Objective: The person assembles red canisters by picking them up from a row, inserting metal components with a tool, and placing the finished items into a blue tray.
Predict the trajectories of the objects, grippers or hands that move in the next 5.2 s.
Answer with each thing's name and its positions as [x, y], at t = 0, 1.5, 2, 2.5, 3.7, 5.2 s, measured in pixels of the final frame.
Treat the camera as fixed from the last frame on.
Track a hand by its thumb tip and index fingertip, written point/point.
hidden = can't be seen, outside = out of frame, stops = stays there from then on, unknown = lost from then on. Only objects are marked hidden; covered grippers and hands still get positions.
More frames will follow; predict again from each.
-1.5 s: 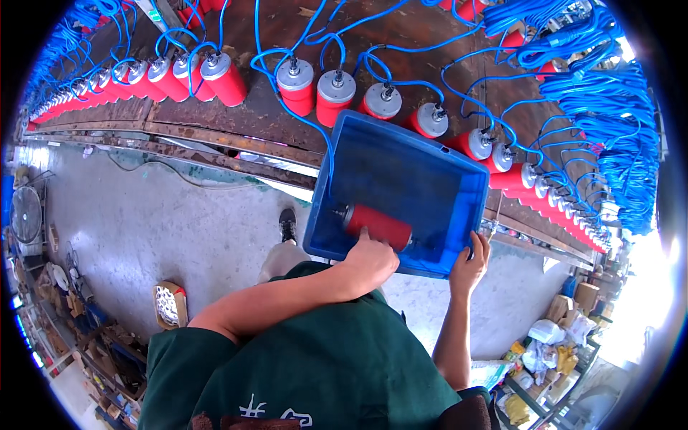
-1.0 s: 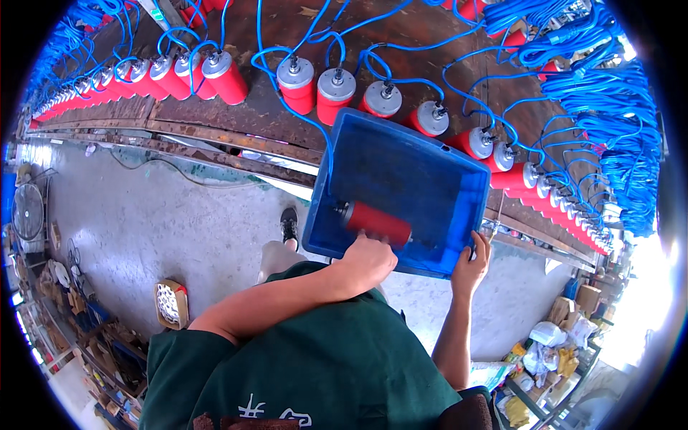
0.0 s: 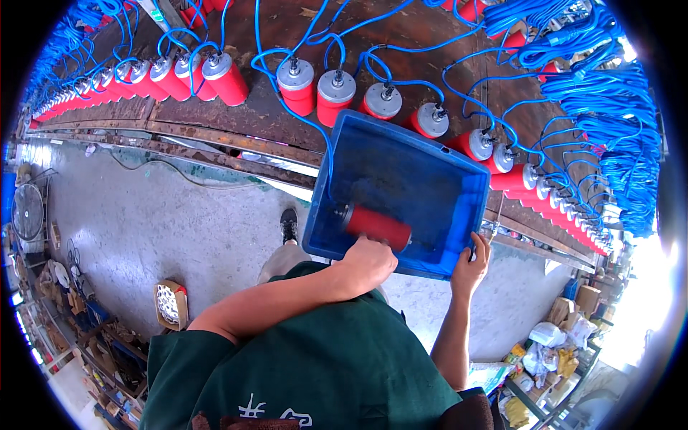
red canister with metal cap and blue cable: [377, 228] [377, 228] [377, 227] [377, 227] [377, 226] [377, 214]
left hand: [376, 264]/[379, 261] [379, 264]/[380, 262] [378, 263]/[380, 261] [379, 263]/[379, 261] [380, 266]/[380, 263] [390, 270]/[391, 263]
right hand: [469, 249]/[473, 233] [470, 249]/[473, 233] [469, 250]/[478, 232] [469, 249]/[477, 232] [464, 253]/[472, 247] [378, 233]/[381, 191]

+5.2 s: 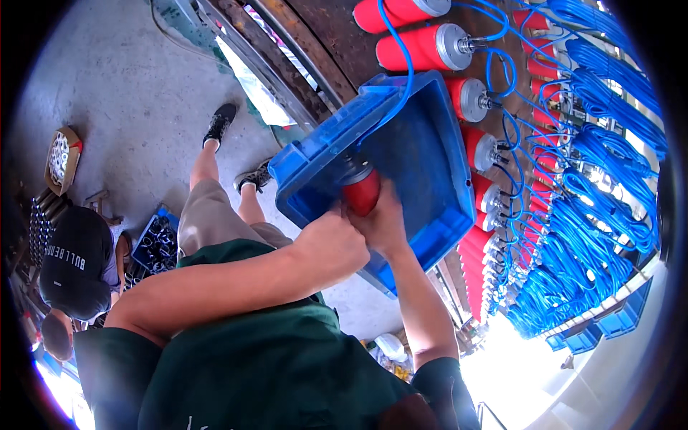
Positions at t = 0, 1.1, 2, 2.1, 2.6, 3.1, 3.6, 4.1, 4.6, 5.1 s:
red canister with metal cap and blue cable: [361, 190] [373, 187] [367, 187] [367, 188] [366, 183] [380, 177] [425, 203] stops
left hand: [338, 257]/[341, 248] [344, 247]/[348, 235] [342, 249]/[354, 234] [343, 249]/[354, 233] [343, 246]/[352, 230] [324, 249]/[336, 239] [313, 246]/[324, 234] [308, 241]/[325, 223] [309, 118]/[299, 95] [322, 115]/[310, 89]
right hand: [342, 206]/[373, 165] [356, 210]/[384, 169] [351, 209]/[380, 167] [351, 209]/[379, 168] [349, 201]/[380, 161] [363, 195]/[389, 152] [409, 243]/[419, 229] [416, 257]/[424, 252] [412, 248]/[413, 244] [413, 245]/[409, 242]

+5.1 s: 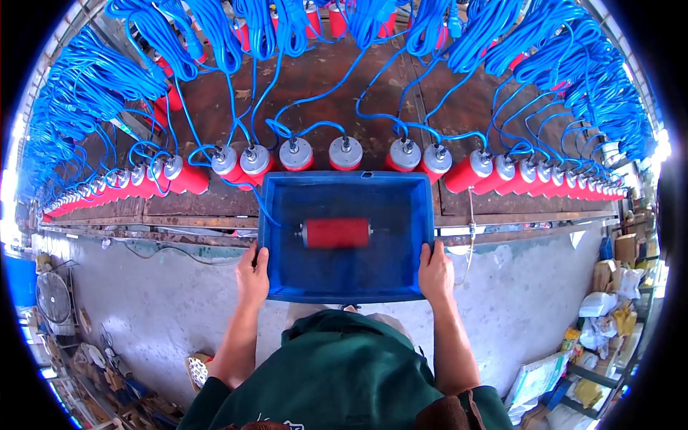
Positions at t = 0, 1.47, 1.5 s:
left hand: [265, 248]/[259, 241] [270, 232]/[265, 226] [271, 232]/[267, 227]
right hand: [427, 245]/[432, 245] [431, 233]/[435, 239] [432, 232]/[435, 238]

